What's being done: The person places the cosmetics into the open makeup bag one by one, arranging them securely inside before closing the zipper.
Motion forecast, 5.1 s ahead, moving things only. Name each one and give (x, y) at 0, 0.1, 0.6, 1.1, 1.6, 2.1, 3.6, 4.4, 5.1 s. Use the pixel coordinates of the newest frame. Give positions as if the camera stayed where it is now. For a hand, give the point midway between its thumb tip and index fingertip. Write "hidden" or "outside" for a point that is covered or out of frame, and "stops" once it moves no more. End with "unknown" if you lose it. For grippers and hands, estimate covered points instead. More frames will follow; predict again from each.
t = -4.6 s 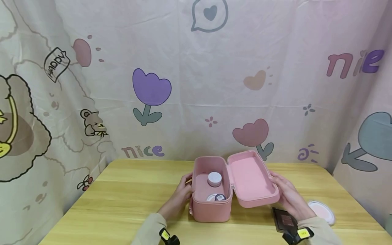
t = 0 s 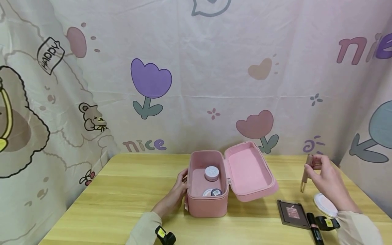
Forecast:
slim beige concealer tube: (306, 174) (305, 173) (303, 168) (298, 169) (294, 162) (286, 156) (263, 154) (254, 154) (243, 156)
right hand: (309, 165) (308, 163) (305, 157) (300, 158) (296, 151) (288, 145) (263, 143) (254, 145) (241, 147)

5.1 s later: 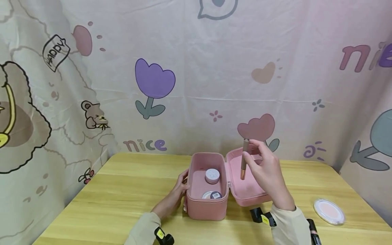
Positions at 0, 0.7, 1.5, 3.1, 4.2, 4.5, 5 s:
slim beige concealer tube: (244, 159) (233, 159) (228, 160) (196, 170) (190, 176) (193, 182) (193, 186)
right hand: (243, 150) (230, 150) (225, 150) (191, 161) (185, 166) (187, 171) (187, 181)

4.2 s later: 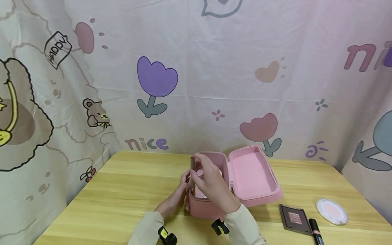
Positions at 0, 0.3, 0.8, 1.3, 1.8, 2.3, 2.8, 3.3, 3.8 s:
slim beige concealer tube: (193, 175) (195, 181) (195, 185) stops
right hand: (188, 165) (189, 171) (190, 181) (191, 176) (192, 174) (193, 171) (188, 172) (184, 175) (201, 182)

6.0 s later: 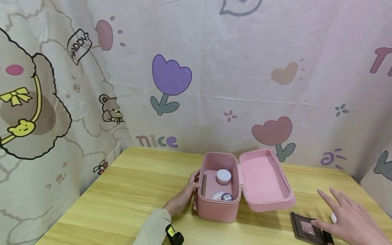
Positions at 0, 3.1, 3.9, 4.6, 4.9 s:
black cosmetic stick: (328, 238) (320, 219) (309, 204) (308, 198) (310, 198)
right hand: (316, 207) (315, 224) (303, 208) (305, 196) (309, 196)

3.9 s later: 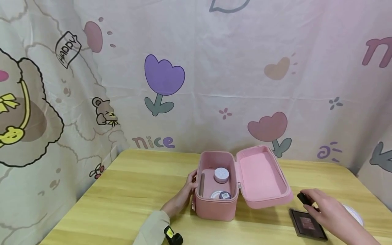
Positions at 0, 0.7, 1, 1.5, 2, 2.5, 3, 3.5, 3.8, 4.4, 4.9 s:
black cosmetic stick: (306, 200) (304, 195) (307, 194) (308, 188) (314, 179) (316, 170) (312, 169) (316, 168) (318, 168) (307, 165) (286, 163)
right hand: (301, 203) (302, 191) (307, 190) (308, 185) (314, 176) (316, 165) (311, 163) (316, 163) (318, 163) (305, 159) (284, 157)

